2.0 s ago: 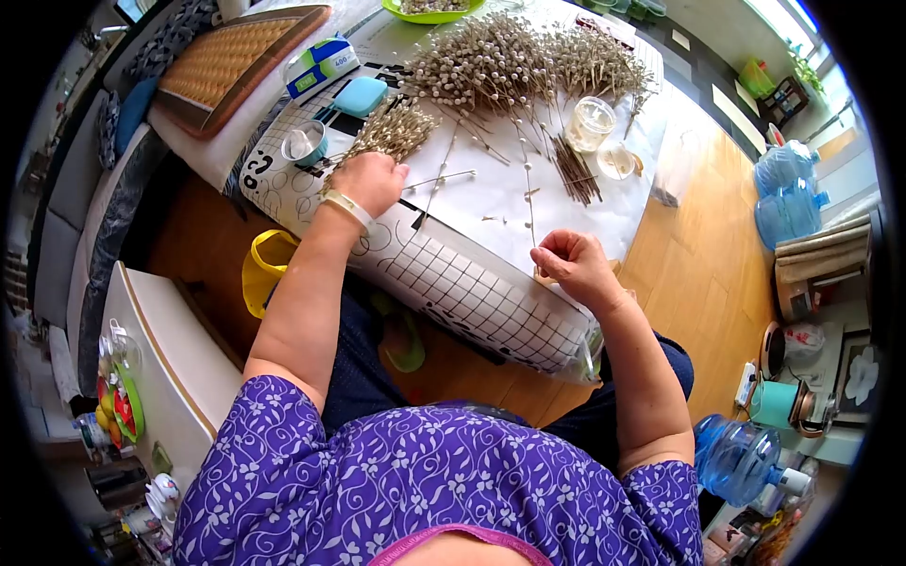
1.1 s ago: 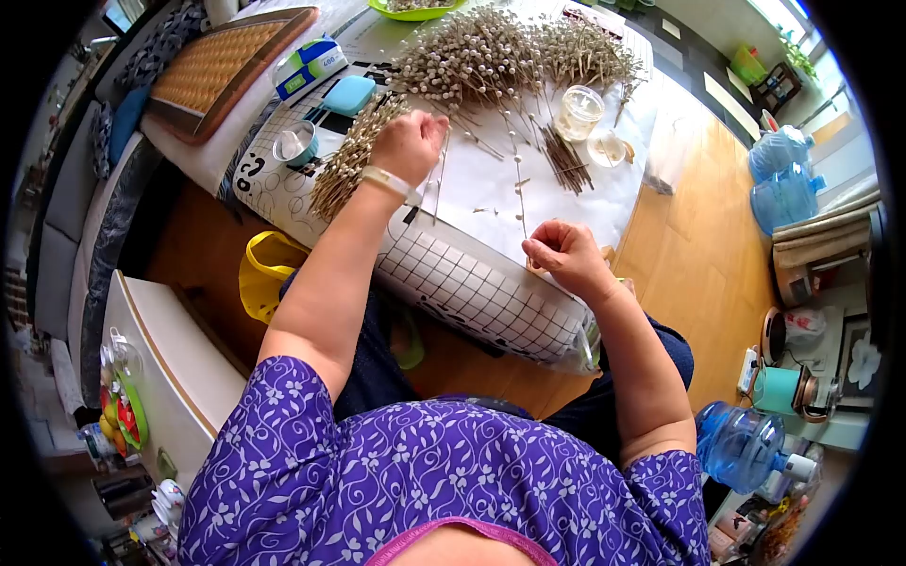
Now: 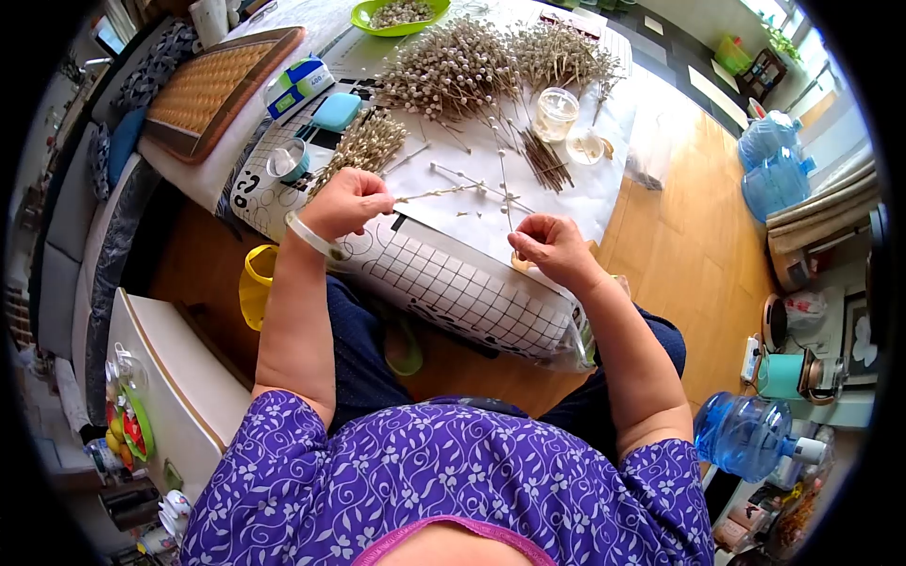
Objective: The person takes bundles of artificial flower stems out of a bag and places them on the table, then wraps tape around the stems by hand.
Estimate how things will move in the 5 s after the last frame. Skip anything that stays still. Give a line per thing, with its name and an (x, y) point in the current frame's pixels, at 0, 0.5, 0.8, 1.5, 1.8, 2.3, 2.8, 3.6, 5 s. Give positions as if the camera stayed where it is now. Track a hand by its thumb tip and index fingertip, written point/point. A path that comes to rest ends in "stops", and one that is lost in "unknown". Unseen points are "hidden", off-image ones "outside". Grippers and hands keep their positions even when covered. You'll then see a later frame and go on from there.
small bunch of bud stems: (436, 192) (350, 113) (344, 100) (334, 80) (336, 74) (350, 70) (404, 100) (555, 131) (551, 132)
long thin stem with white buds: (504, 184) (487, 193) (468, 247) (468, 247) (468, 247) (468, 247) (458, 241) (530, 226) (530, 226)
thin stem with white buds: (478, 185) (478, 185) (466, 170) (427, 83) hidden hidden hidden hidden hidden
left hand: (392, 200)/(389, 210) (342, 149)/(347, 160) (397, 151)/(400, 161) (339, 116)/(347, 117) (338, 113)/(347, 113) (349, 107)/(359, 113) (402, 134)/(410, 134) (514, 195)/(520, 197) (517, 189)/(524, 194)
right hand: (513, 236)/(516, 245) (507, 251)/(517, 250) (528, 203)/(535, 198) (451, 82)/(464, 82) (403, 117)/(417, 113) (449, 72)/(469, 69) (485, 243)/(496, 237) (530, 180)/(529, 180) (529, 181)/(528, 186)

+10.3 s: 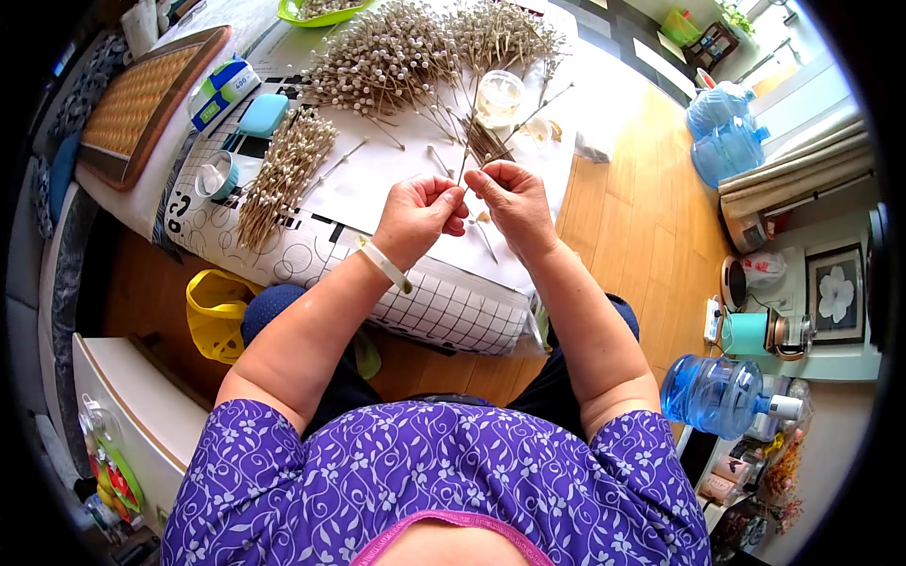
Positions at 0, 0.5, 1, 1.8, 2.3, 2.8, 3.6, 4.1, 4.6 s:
small bunch of bud stems: (493, 132) (501, 126) (491, 125) (490, 120) (430, 119) (425, 125) (492, 131) (499, 125) (498, 125)
long thin stem with white buds: (477, 224) (477, 224) (477, 224) (477, 224) (477, 224) (462, 205) (525, 117) (534, 115) (516, 121)
left hand: (461, 189)/(464, 196) (463, 192)/(468, 199) (462, 191)/(467, 200) (463, 192)/(467, 201) (426, 164)/(431, 168) (422, 171)/(426, 174) (467, 198)/(469, 205) (469, 201)/(471, 207) (463, 193)/(468, 197)
right hand: (473, 173)/(473, 184) (471, 177)/(468, 186) (468, 177)/(465, 180) (475, 179)/(479, 183) (481, 188)/(485, 190) (468, 185)/(470, 191) (495, 155)/(492, 160) (501, 154)/(496, 157) (469, 187)/(468, 189)

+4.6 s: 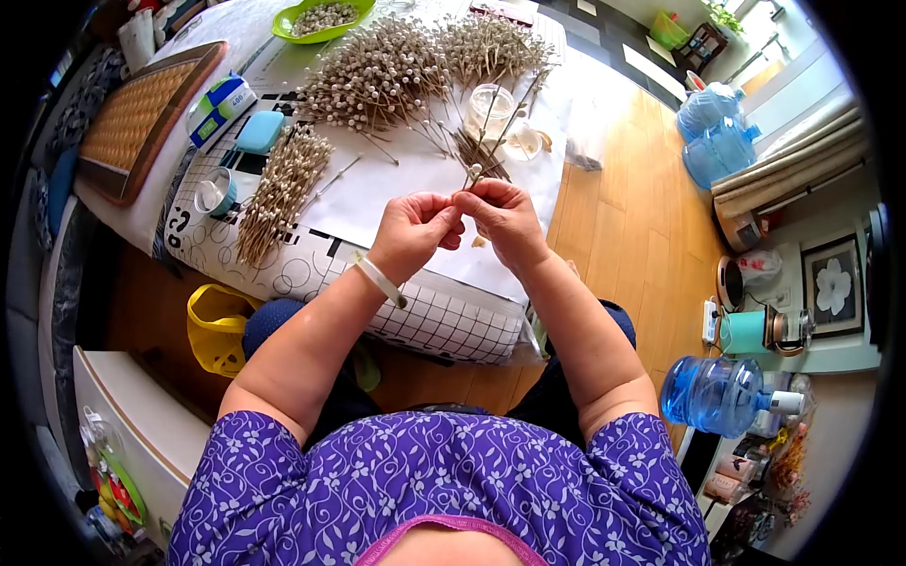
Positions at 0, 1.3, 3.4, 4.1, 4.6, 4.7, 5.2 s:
small bunch of bud stems: (487, 139) (441, 107) (406, 103) (418, 114) (424, 118) stops
thin strip of tape: hidden hidden hidden (474, 160) (454, 179) (454, 179) (443, 179)
left hand: (455, 206)/(461, 210) (427, 186)/(431, 186) (413, 167)/(419, 170) (423, 179)/(430, 183) (428, 176)/(435, 180) stops
right hand: (461, 200)/(460, 202) (520, 149)/(528, 151) (496, 96)/(496, 96) (473, 165)/(478, 170) (472, 185)/(470, 184) (473, 186)/(472, 185) (464, 194)/(464, 195)

